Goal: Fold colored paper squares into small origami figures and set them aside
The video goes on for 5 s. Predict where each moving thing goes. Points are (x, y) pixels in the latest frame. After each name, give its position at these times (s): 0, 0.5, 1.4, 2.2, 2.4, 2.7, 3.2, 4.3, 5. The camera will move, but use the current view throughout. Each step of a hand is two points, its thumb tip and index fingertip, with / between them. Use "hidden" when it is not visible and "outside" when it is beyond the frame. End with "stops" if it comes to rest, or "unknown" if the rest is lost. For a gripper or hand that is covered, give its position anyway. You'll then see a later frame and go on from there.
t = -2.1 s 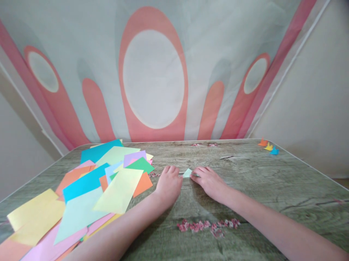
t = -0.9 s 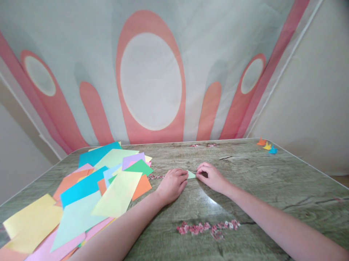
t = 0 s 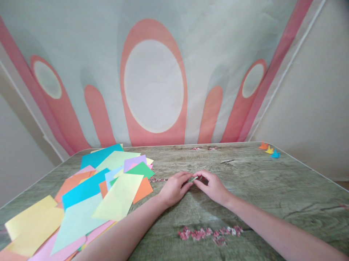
light green folded paper: (194, 179) (192, 180) (191, 182) (192, 185) stops
left hand: (192, 184)/(197, 177) (194, 186)/(198, 179) (195, 188)/(194, 179) (189, 183)/(195, 180) (188, 183)/(193, 180) (189, 186)/(193, 183) (191, 190)/(193, 192) (190, 190)/(190, 190) (190, 185)/(190, 188)
right hand: (196, 181)/(193, 178) (195, 183)/(193, 176) (194, 183)/(190, 178) (196, 183)/(190, 178) (197, 183)/(191, 180) (197, 186)/(193, 185) (201, 191)/(195, 191) (202, 194)/(197, 194) (198, 183)/(198, 187)

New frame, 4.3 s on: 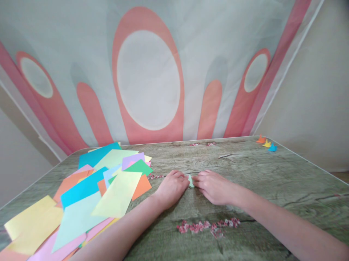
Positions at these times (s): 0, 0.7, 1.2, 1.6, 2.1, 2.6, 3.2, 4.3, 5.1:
left hand: (188, 185)/(188, 186) (188, 181)/(188, 183) (187, 181)/(188, 177) (188, 180)/(189, 180) (188, 186)/(190, 184) (188, 188)/(191, 184) (188, 189)/(191, 184) (188, 188)/(191, 183) (185, 189)/(186, 186)
right hand: (199, 189)/(195, 189) (196, 178)/(196, 182) (195, 178)/(197, 182) (196, 179)/(198, 181) (194, 179)/(199, 182) (193, 178)/(199, 181) (209, 188)/(192, 185) (207, 186)/(193, 184) (199, 186)/(191, 180)

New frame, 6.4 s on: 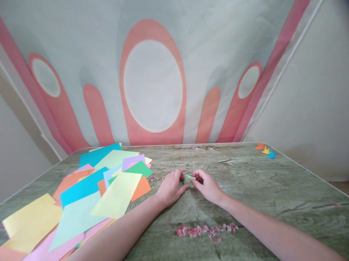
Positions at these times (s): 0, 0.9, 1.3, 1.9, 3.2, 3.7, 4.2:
left hand: (187, 186)/(187, 173) (189, 178)/(186, 183) (190, 180)/(188, 173) (182, 184)/(185, 185) (185, 180)/(181, 182) (185, 181)/(181, 182) (186, 181)/(186, 178)
right hand: (192, 181)/(193, 179) (188, 183)/(190, 182) (194, 181)/(193, 183) (193, 183)/(194, 186) (193, 179)/(195, 182) (193, 179)/(194, 181) (192, 180)/(193, 178)

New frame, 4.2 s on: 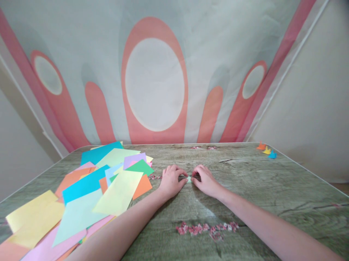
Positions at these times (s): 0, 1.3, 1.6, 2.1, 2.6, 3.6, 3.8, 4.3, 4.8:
left hand: (187, 180)/(187, 177) (187, 188)/(188, 186) (185, 188)/(187, 187) (183, 189)/(186, 187) (179, 189)/(188, 186) (180, 189)/(187, 185) (181, 188)/(189, 181) (180, 188)/(188, 184) (181, 186)/(188, 184)
right hand: (193, 179)/(194, 177) (191, 184)/(190, 186) (196, 186)/(194, 188) (206, 182)/(194, 185) (205, 185)/(193, 184) (205, 185)/(194, 183) (205, 185)/(194, 183) (205, 185)/(194, 183) (206, 186)/(191, 179)

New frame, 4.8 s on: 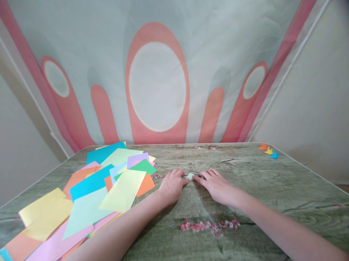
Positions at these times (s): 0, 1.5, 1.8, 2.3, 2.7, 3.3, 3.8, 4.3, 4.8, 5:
light green folded paper: (190, 176) (191, 176) (190, 175) (191, 175) (194, 175) (196, 174) (196, 175) (195, 176) (196, 174) (195, 171)
left hand: (183, 185)/(190, 183) (184, 185)/(186, 186) (190, 180)/(186, 175) (189, 178)/(186, 177) (191, 178)/(189, 177) (193, 177)/(193, 176) (194, 178)/(192, 177) (193, 178)/(193, 178) (194, 175)/(193, 177) (193, 172)/(191, 175)
right hand: (207, 185)/(193, 178) (202, 181)/(195, 181) (201, 181)/(195, 181) (198, 179)/(196, 179) (198, 178)/(200, 178) (198, 176)/(197, 178) (197, 178)/(200, 181) (195, 178)/(198, 180) (199, 173)/(200, 177) (199, 172)/(198, 173)

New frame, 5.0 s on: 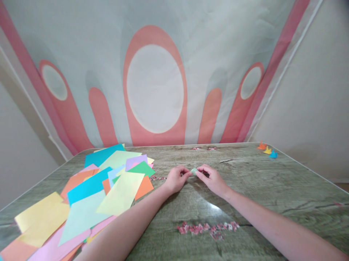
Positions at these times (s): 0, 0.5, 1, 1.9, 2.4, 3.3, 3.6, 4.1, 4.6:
light green folded paper: (194, 172) (194, 169) (194, 171) (193, 178) (193, 177) (193, 164) (193, 165) (192, 172) (192, 172)
left hand: (191, 173)/(190, 176) (190, 171)/(190, 172) (191, 174)/(191, 175) (191, 177)/(192, 177) (191, 174)/(191, 175) (183, 165)/(184, 166) (183, 165)/(184, 166) (185, 171)/(185, 173) (186, 170)/(187, 171)
right hand: (197, 173)/(197, 174) (198, 172)/(199, 175) (200, 170)/(199, 172) (197, 177)/(195, 177) (197, 175)/(195, 176) (205, 164)/(203, 164) (204, 165)/(203, 165) (199, 171)/(198, 172) (199, 170)/(197, 171)

